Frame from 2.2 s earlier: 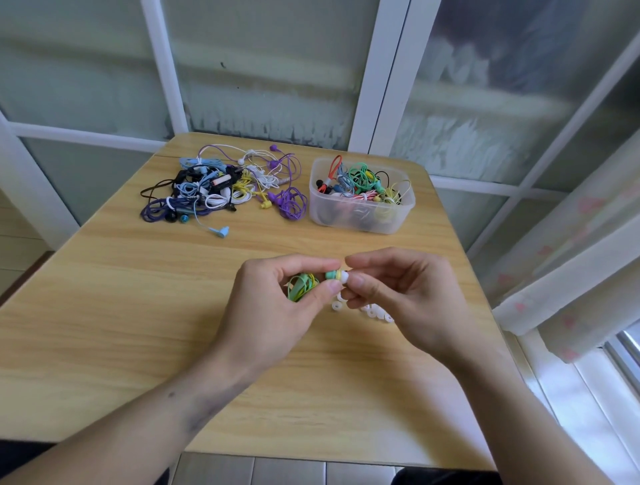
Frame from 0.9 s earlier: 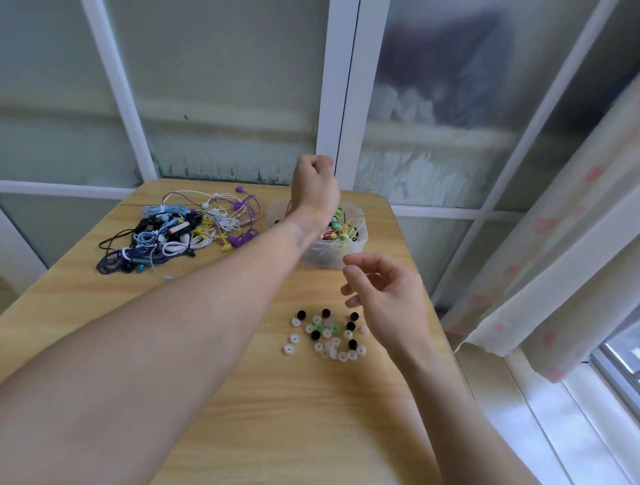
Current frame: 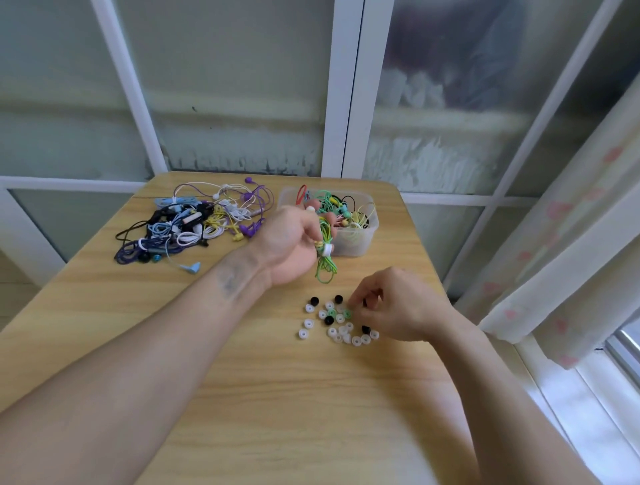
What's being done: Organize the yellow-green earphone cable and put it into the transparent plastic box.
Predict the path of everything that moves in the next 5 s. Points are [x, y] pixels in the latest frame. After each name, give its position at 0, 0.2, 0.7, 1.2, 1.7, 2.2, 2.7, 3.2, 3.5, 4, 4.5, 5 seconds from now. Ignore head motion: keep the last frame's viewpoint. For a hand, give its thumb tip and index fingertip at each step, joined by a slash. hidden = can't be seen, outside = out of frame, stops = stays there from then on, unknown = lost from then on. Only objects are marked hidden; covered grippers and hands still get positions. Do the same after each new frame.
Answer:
yellow-green earphones: [325, 252] [328, 253] [340, 250] [314, 288] [308, 303] [279, 342] [276, 347] [274, 351] [282, 349] [290, 347] [271, 354] [261, 361]
white silicone ear tip: hidden hidden hidden hidden hidden [321, 279] [326, 277] [325, 277] [323, 278] [321, 278] [317, 284] [314, 293]
left hand: [317, 241]/[321, 211] [322, 252]/[326, 211] [338, 237]/[336, 213] [323, 275]/[312, 241] [311, 274]/[310, 281] [309, 268]/[309, 287] [300, 271]/[315, 295] [306, 270]/[309, 286] [304, 266]/[313, 272] [299, 262]/[304, 271] [302, 262]/[305, 278] [307, 277]/[311, 292]
right hand: [359, 308]/[349, 310] [362, 311]/[353, 314] [364, 289]/[362, 296] [332, 289]/[319, 280] [326, 274]/[324, 270] [329, 283]/[324, 273] [330, 283]/[325, 271] [318, 290]/[311, 287] [317, 288]/[314, 289] [321, 285]/[325, 273] [320, 291]/[319, 280] [319, 298]/[314, 291]

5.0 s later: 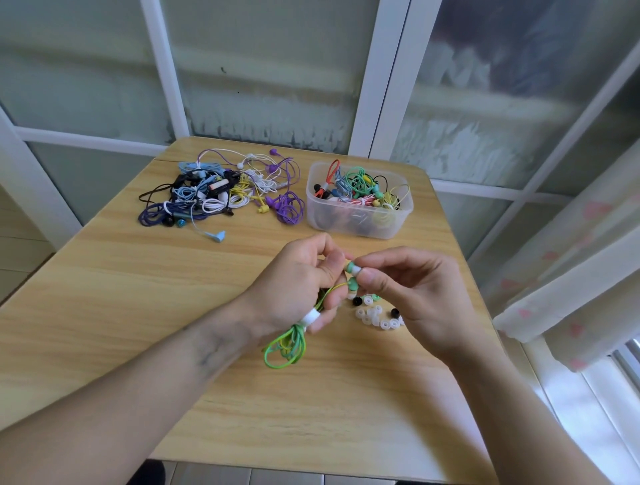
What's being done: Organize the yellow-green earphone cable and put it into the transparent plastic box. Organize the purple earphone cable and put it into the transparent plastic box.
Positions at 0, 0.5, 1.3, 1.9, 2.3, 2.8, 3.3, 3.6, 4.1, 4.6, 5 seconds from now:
yellow-green earphones: [295, 335] [303, 342] [313, 334] [312, 335] [319, 332] [368, 259] [406, 186] [407, 198] [404, 198] [403, 193] [387, 193]
white silicone ear tip: [356, 270] [352, 260] hidden hidden [367, 250] [384, 188] hidden hidden hidden hidden hidden
left hand: [345, 254]/[348, 269] [341, 246]/[337, 260] [345, 245]/[338, 264] [347, 246]/[343, 255] [356, 245]/[353, 255] [370, 183]/[375, 195] [404, 127]/[399, 131] [401, 165]/[388, 174] [408, 148]/[391, 150] [389, 195]/[378, 205] [336, 158]/[339, 162]
right hand: [361, 276]/[356, 269] [349, 268]/[331, 257] [361, 265]/[362, 257] [361, 258]/[354, 246] [372, 260]/[370, 250] [389, 232]/[389, 215] [409, 232]/[409, 224] [398, 239]/[397, 233] [385, 244]/[382, 242] [373, 256]/[369, 258] [375, 252]/[372, 257]

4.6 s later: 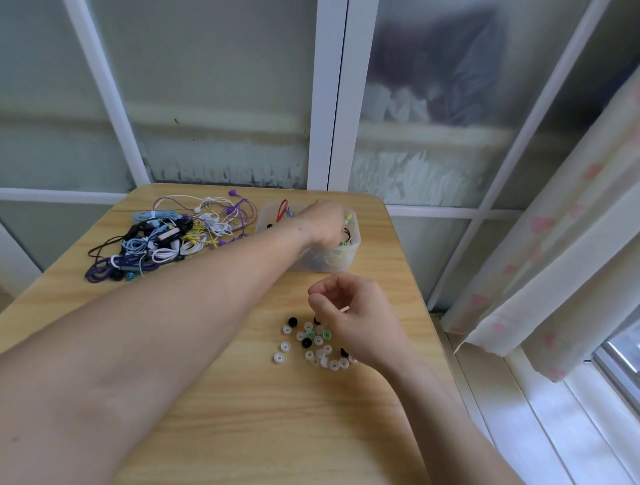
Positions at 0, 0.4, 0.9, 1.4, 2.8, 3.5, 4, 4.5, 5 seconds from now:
coiled purple earphones: [234, 248] [234, 248] [234, 248] [233, 224] [234, 374] [235, 364] [243, 365] [229, 352] [230, 361]
left hand: [338, 230]/[327, 241] [275, 203]/[281, 206] [206, 261]/[199, 219] [222, 222]/[226, 221] [263, 346]/[268, 336] [259, 344]/[268, 329] [262, 322]/[271, 325] [253, 323]/[256, 315] [251, 323]/[260, 329]
right hand: [316, 297]/[312, 299] [318, 293]/[315, 297] [312, 296]/[311, 302] [315, 288]/[313, 293] [260, 335]/[255, 334] [268, 344]/[272, 328] [266, 341]/[272, 337] [346, 301]/[334, 301] [361, 326]/[355, 323]

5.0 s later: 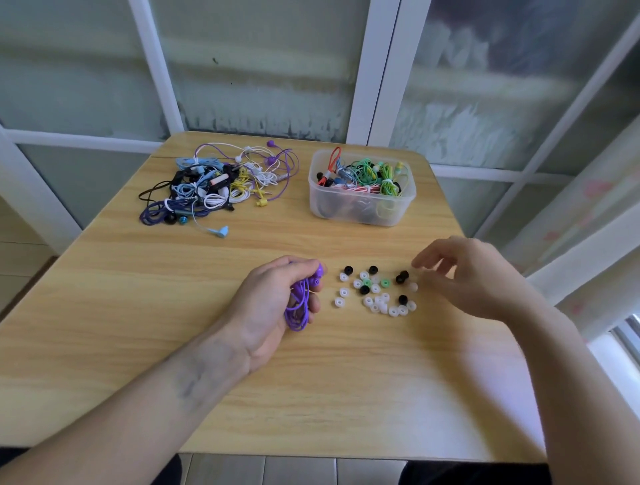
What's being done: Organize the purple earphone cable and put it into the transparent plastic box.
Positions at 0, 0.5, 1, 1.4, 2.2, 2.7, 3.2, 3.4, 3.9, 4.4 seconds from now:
coiled purple earphones: [300, 300] [313, 309] [324, 318] [320, 317] [320, 305] [316, 309] [324, 314] [318, 301] [316, 309] [318, 318]
translucent pinkish ear tip: [412, 287] [412, 289] hidden hidden [346, 281] [344, 282] [346, 283] [347, 284] [349, 285] [349, 290]
left hand: [319, 266]/[327, 272] [329, 279]/[339, 280] [349, 288]/[355, 293] [342, 284]/[350, 289] [343, 272]/[347, 269] [344, 276]/[337, 282] [350, 278]/[336, 290] [342, 263]/[347, 269] [345, 281]/[343, 276] [347, 286]/[340, 286]
right hand: [420, 277]/[415, 273] [417, 295]/[417, 290] [415, 311]/[412, 300] [410, 284]/[413, 285] [348, 292]/[346, 278] [350, 289]/[345, 278] [348, 288]/[348, 278] [350, 278]/[348, 267] [356, 290]/[350, 281] [354, 293]/[348, 285]

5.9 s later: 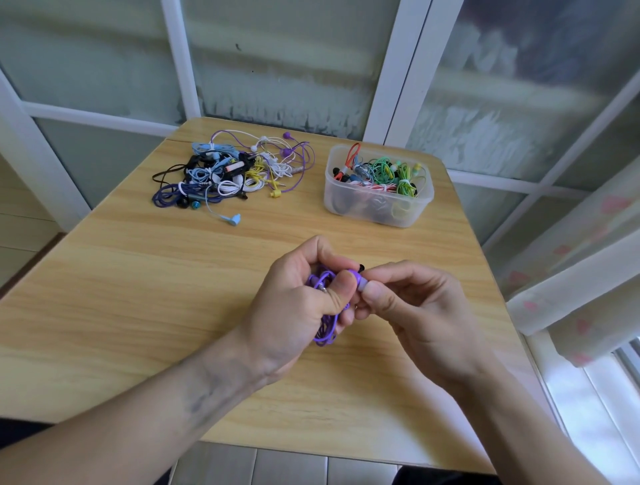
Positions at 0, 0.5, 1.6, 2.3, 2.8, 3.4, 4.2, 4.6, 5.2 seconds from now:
coiled purple earphones: [327, 309] [330, 319] [332, 325] [332, 329] [324, 284] [337, 305] [339, 343] stops
translucent pinkish ear tip: [363, 284] hidden [361, 282] hidden hidden [368, 271] [371, 301] stops
left hand: [358, 280]/[352, 278] [353, 276]/[349, 275] [357, 280]/[346, 278] [343, 275]/[342, 277] [347, 273]/[343, 281] [365, 269]/[349, 266] [362, 299]/[354, 295] [368, 307]/[367, 304] [365, 303]/[361, 298]
right hand: [369, 288]/[359, 282] [361, 282]/[355, 274] [363, 285]/[352, 278] [356, 282]/[350, 269] [360, 288]/[346, 286] [371, 281]/[364, 268] [369, 303]/[370, 293] [375, 309]/[374, 296] [378, 307]/[374, 301]

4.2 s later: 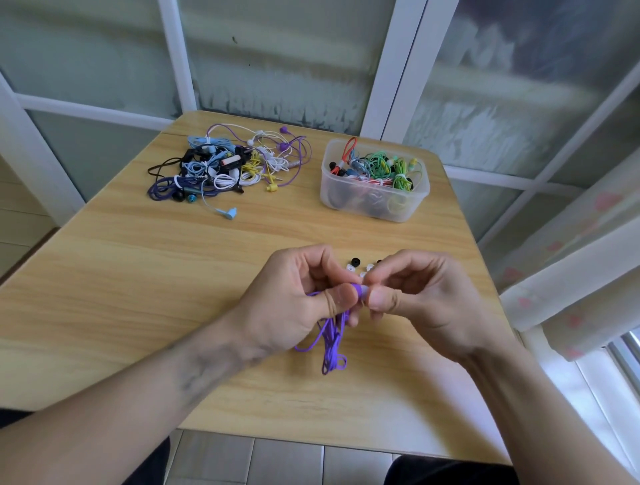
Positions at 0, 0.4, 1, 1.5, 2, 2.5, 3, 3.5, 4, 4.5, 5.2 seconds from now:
coiled purple earphones: [333, 334] [335, 340] [336, 336] [331, 330] [332, 311] [329, 306] [332, 313] [337, 322] [333, 334] [320, 298] [318, 314]
translucent pinkish ear tip: [365, 292] [367, 297] [368, 295] [362, 291] [361, 268] [362, 270] [361, 270] [364, 277] [364, 292] hidden hidden
left hand: [357, 291]/[348, 287] [362, 299]/[361, 296] [360, 294]/[355, 289] [364, 289]/[348, 283] [352, 269]/[341, 265] [353, 269]/[339, 267] [351, 269]/[341, 266] [355, 276]/[347, 273] [358, 291]/[349, 285] [348, 281]/[339, 280] [340, 278]/[330, 277]
right hand: [363, 293]/[364, 285] [369, 300]/[368, 288] [372, 298]/[368, 293] [369, 291]/[361, 288] [370, 276]/[367, 264] [378, 285]/[367, 263] [368, 277]/[366, 266] [373, 288]/[366, 276] [368, 303]/[367, 288] [363, 298]/[354, 282] [344, 282]/[345, 272]

